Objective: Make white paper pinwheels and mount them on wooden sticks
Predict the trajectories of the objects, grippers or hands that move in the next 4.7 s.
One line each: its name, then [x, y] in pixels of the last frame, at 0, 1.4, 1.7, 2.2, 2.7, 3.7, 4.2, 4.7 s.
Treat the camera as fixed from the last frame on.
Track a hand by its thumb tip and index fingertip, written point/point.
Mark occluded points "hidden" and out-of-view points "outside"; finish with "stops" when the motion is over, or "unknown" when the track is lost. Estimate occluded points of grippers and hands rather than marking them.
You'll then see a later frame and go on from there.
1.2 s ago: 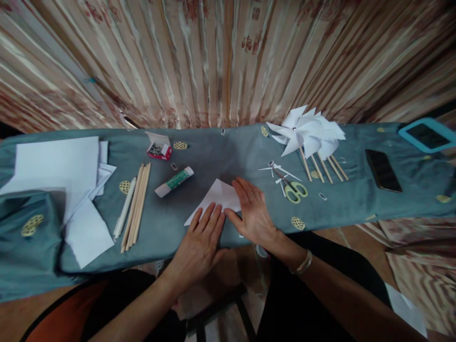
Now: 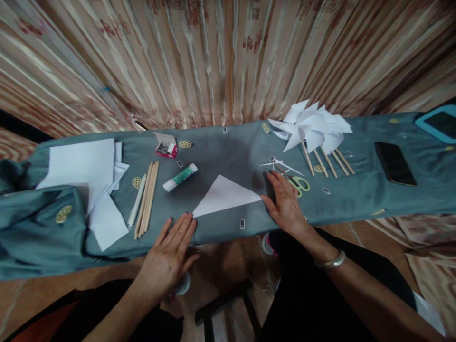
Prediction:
white paper square: [224, 196] [242, 185] [239, 197] [236, 202] [227, 207] [229, 217] [228, 199] [223, 195]
left hand: [197, 249]/[199, 223] [235, 212]/[251, 197] [227, 214]/[237, 209] [219, 219]/[228, 214] [210, 223]/[213, 217] [218, 237]/[225, 229] [215, 221]/[223, 202] [233, 237]/[235, 207]
right hand: [262, 195]/[267, 174] [254, 218]/[252, 207] [256, 225]/[249, 211] [259, 208]/[249, 205] [251, 211]/[249, 215] [252, 227]/[240, 222] [242, 202]/[243, 202] [239, 199]/[240, 197]

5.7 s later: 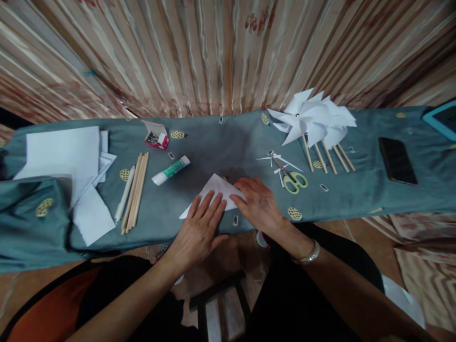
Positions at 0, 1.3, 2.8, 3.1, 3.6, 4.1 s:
white paper square: [215, 191] [218, 199] [218, 173] [208, 153] [191, 127] [214, 137]
green-handled scissors: [290, 178] [290, 178] [291, 175] [284, 176] [281, 185] [264, 198]
left hand: [228, 235]/[227, 202] [185, 246]/[186, 218] [216, 181]/[210, 174] [201, 158]/[194, 157] [175, 134]/[168, 133] [197, 143]/[191, 139]
right hand: [230, 195]/[231, 189] [261, 201]/[250, 186] [293, 181]/[292, 172] [289, 184]/[286, 179] [282, 180]/[260, 179] [264, 211]/[243, 198]

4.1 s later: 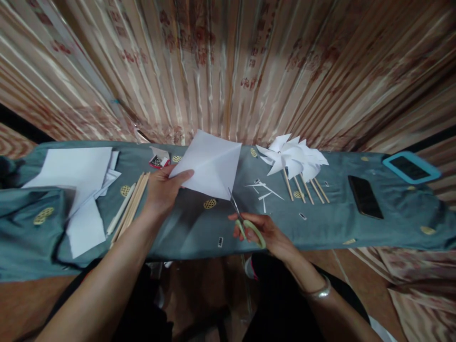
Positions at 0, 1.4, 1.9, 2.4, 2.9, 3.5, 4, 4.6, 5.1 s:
white paper square: [210, 165] [214, 168] [213, 168] [216, 172] [218, 175] [222, 178] stops
left hand: [194, 171]/[191, 168] [198, 175]/[195, 171] [197, 175]/[194, 170] [201, 178]/[198, 174] [204, 181]/[201, 176] [208, 184]/[204, 180] [210, 188]/[207, 184] stops
right hand: [242, 232]/[228, 220] [238, 234]/[228, 220] [234, 232]/[226, 221] [234, 231]/[227, 221] stops

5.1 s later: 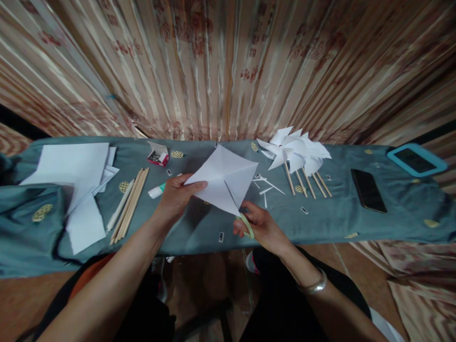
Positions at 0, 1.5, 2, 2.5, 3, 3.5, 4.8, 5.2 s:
white paper square: [223, 176] [227, 175] [218, 167] [190, 150] [204, 159] [204, 159] stops
green-handled scissors: [241, 214] [261, 179] [246, 181] [220, 228] [219, 222] [219, 222] [219, 218] [220, 216]
left hand: [209, 183]/[206, 180] [188, 169]/[202, 165] [221, 185]/[213, 178] [200, 167]/[191, 158] [210, 173]/[200, 159] [210, 174]/[201, 162] [208, 176]/[201, 172] [210, 177]/[202, 173]
right hand: [231, 224]/[231, 209] [247, 187]/[252, 177] [231, 188]/[237, 181] [208, 235]/[208, 228] [206, 230]/[207, 225] [207, 230]/[208, 225] [206, 228]/[208, 223] [208, 226]/[209, 221]

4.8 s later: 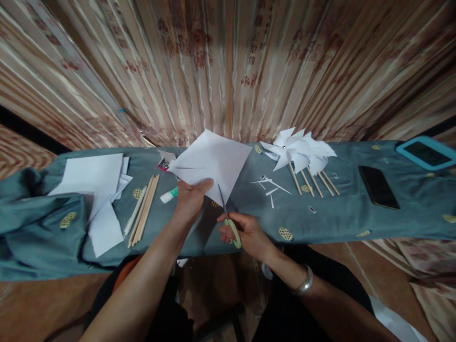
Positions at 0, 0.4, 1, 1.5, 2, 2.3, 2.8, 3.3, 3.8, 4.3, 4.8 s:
white paper square: [212, 164] [214, 165] [220, 167] [224, 170] [225, 170] [224, 170] [225, 171] [225, 172] [198, 160] [236, 193] [247, 180]
green-handled scissors: [228, 219] [229, 217] [232, 216] [234, 215] [235, 213] [234, 212] [235, 212] [235, 212] [245, 217] [281, 184] [281, 181]
left hand: [216, 179]/[209, 176] [217, 181]/[210, 177] [222, 183]/[216, 180] [224, 186]/[217, 179] [225, 187]/[220, 185] [225, 188]/[220, 186] [226, 188]/[221, 186] [226, 189]/[221, 187] [205, 174]/[198, 164] [227, 204]/[227, 194] [226, 185]/[233, 182]
right hand: [216, 228]/[218, 224] [218, 227]/[219, 222] [220, 224]/[221, 220] [222, 221]/[222, 217] [223, 220]/[225, 221] [223, 219]/[224, 220] [222, 219]/[226, 223] [223, 219]/[225, 220] [236, 222]/[235, 221] [277, 180]/[262, 182] [263, 183]/[266, 181]

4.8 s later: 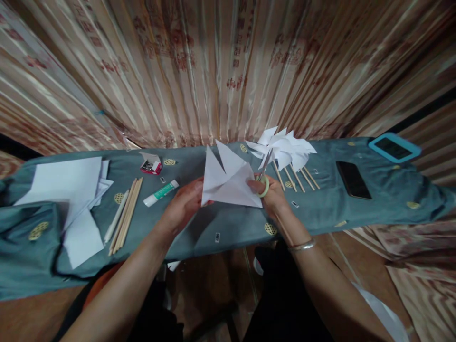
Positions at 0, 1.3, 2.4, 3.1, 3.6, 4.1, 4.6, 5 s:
white paper square: [229, 180] [186, 163] [194, 168] [192, 169] [190, 167] [195, 170] [197, 170] [202, 173]
green-handled scissors: [263, 179] [223, 223] [224, 221] [222, 221] [222, 220] [221, 218] stops
left hand: [207, 185]/[215, 182] [180, 171]/[183, 165] [186, 176]/[189, 172] [185, 176]/[188, 169] [183, 176]/[186, 167] [188, 177]/[190, 170] [190, 177]/[193, 172] [194, 179]/[196, 175]
right hand: [246, 182]/[250, 179] [211, 237]/[211, 231] [212, 232]/[212, 231] [210, 234]/[211, 230] [209, 235]/[212, 230] [209, 231]/[211, 228] [209, 229]/[211, 225] [208, 228]/[211, 222]

